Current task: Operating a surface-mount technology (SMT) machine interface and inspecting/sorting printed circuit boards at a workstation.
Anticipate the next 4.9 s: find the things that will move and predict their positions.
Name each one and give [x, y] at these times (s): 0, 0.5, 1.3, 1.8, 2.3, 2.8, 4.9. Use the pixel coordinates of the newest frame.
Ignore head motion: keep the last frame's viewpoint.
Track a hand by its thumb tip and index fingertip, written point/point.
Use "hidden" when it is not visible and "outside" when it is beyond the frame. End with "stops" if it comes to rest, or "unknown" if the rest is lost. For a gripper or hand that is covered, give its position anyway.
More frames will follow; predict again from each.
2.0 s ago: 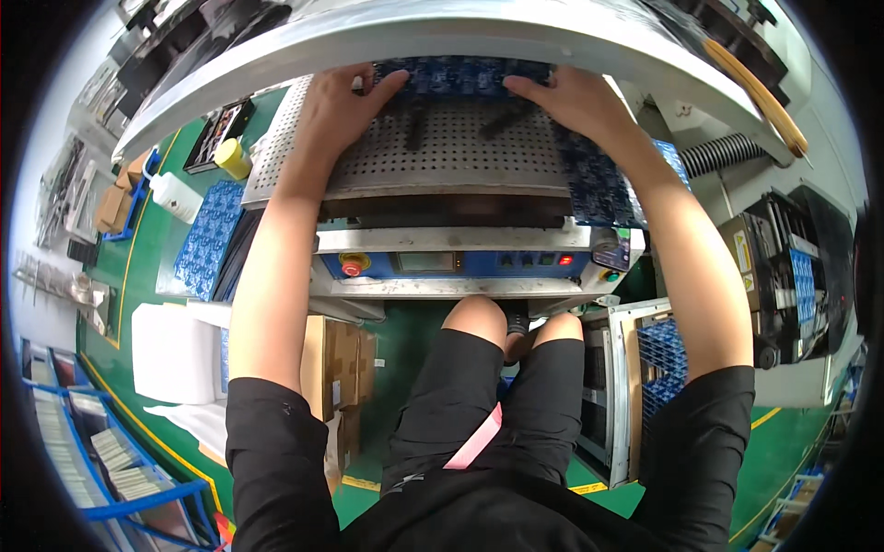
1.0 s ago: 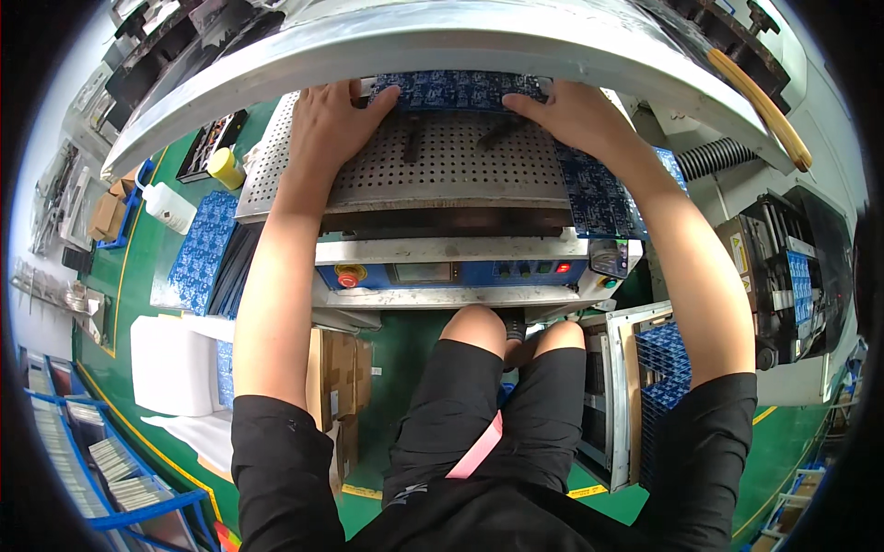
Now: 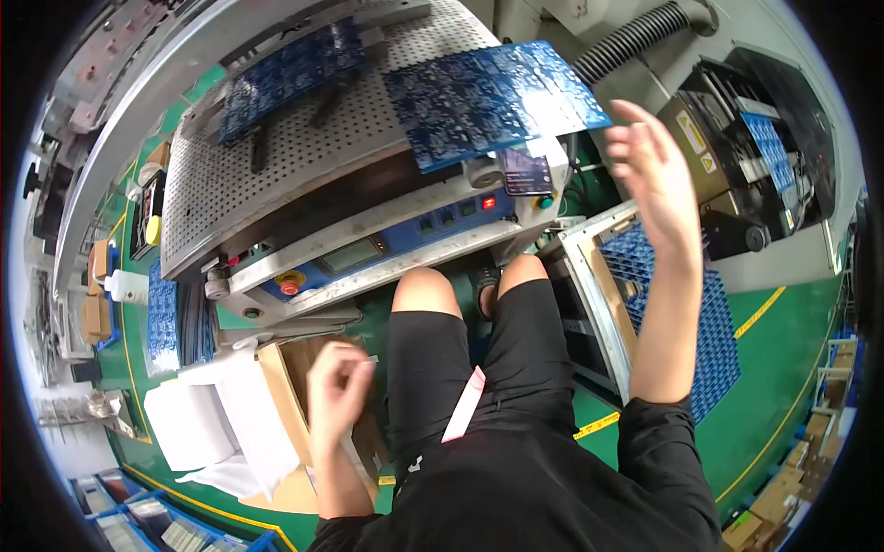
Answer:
blue circuit board panel: [490, 99] [535, 195] [435, 339] [432, 349] [431, 344] [419, 342] [662, 252]
left hand: [369, 367]/[364, 364] [429, 356]/[427, 344] [351, 436]/[370, 361] [343, 438]/[365, 365] [346, 433]/[365, 365] [334, 431]/[355, 368] [498, 331]/[508, 318]
right hand: [637, 122]/[618, 111] [647, 204]/[621, 189] [533, 350]/[488, 345] [521, 335]/[479, 344] [519, 329]/[473, 335] [513, 348]/[468, 352] [683, 258]/[668, 280]

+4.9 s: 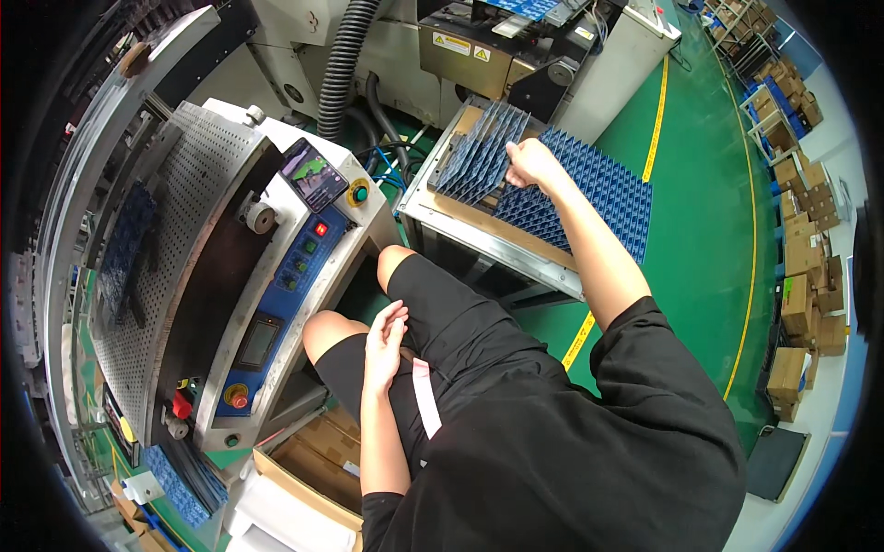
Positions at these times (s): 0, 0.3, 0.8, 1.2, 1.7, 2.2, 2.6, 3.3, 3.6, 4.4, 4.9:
left hand: [401, 319]/[402, 303] [402, 319]/[402, 303] [333, 419]/[334, 413] [406, 479]/[402, 475] [426, 479]/[422, 478] [422, 482]/[418, 483] [439, 497]/[434, 499] [373, 453]/[367, 447] [347, 385]/[317, 381] [395, 296]/[392, 294] [388, 278]/[392, 278]
right hand: [508, 142]/[511, 168] [453, 219]/[451, 215] [416, 323]/[415, 321] [417, 317]/[411, 319] [353, 173]/[344, 160] [375, 188]/[367, 180] [359, 266]/[362, 264] [363, 259]/[364, 257] [359, 261]/[361, 259] [337, 285]/[342, 284] [350, 272]/[356, 272]

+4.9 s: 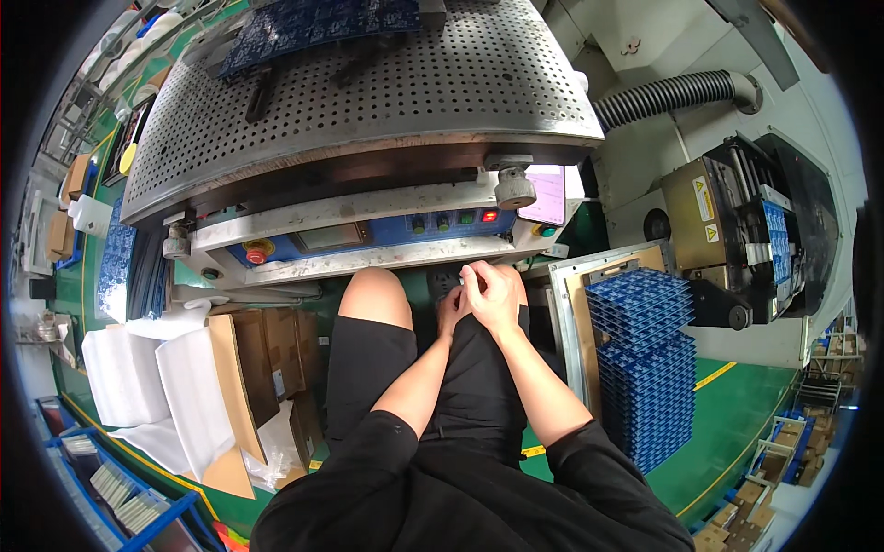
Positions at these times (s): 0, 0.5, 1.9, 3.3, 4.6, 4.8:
left hand: [471, 289]/[471, 289] [469, 291]/[467, 287] [454, 285]/[454, 276] [468, 291]/[465, 284] stops

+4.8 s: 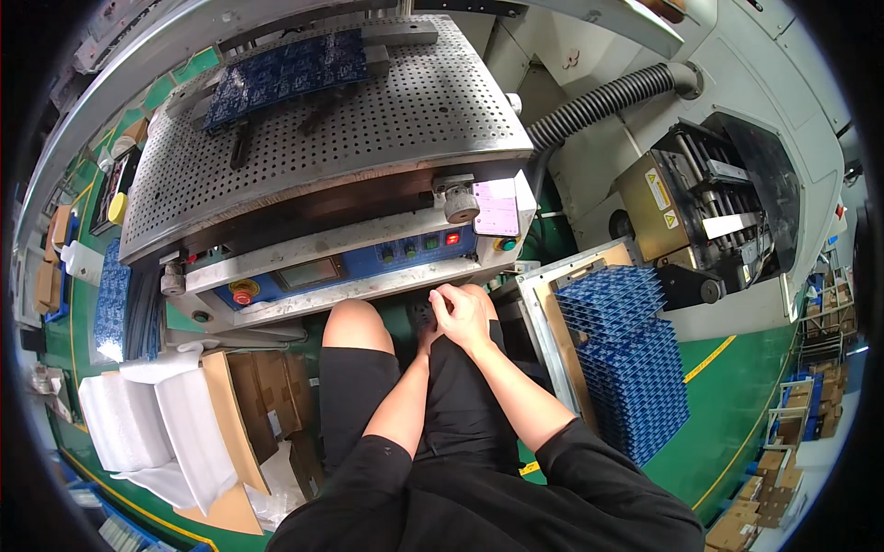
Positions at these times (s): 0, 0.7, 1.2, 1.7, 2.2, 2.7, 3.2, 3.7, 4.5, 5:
left hand: [445, 317]/[446, 307] [434, 315]/[433, 310] [449, 317]/[446, 302] [452, 307]/[455, 294] [477, 307]/[482, 294] [470, 305]/[474, 295] [473, 305]/[474, 299] [474, 301]/[473, 297] [476, 305]/[473, 315] [471, 302]/[468, 305]

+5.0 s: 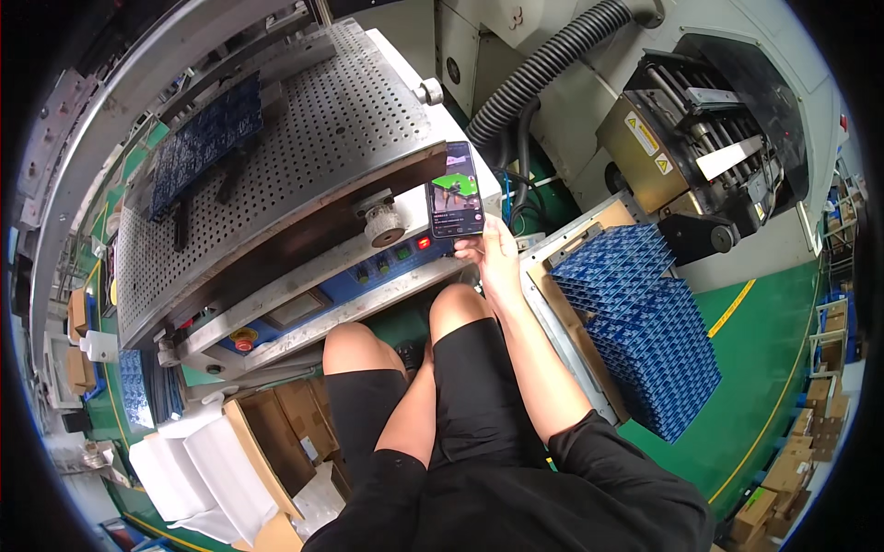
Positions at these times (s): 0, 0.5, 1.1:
left hand: [474, 295]/[472, 298] [484, 293]/[482, 289] [454, 301]/[467, 292]
right hand: [488, 219]/[468, 214] [476, 215]/[490, 189] [457, 319]/[459, 301]

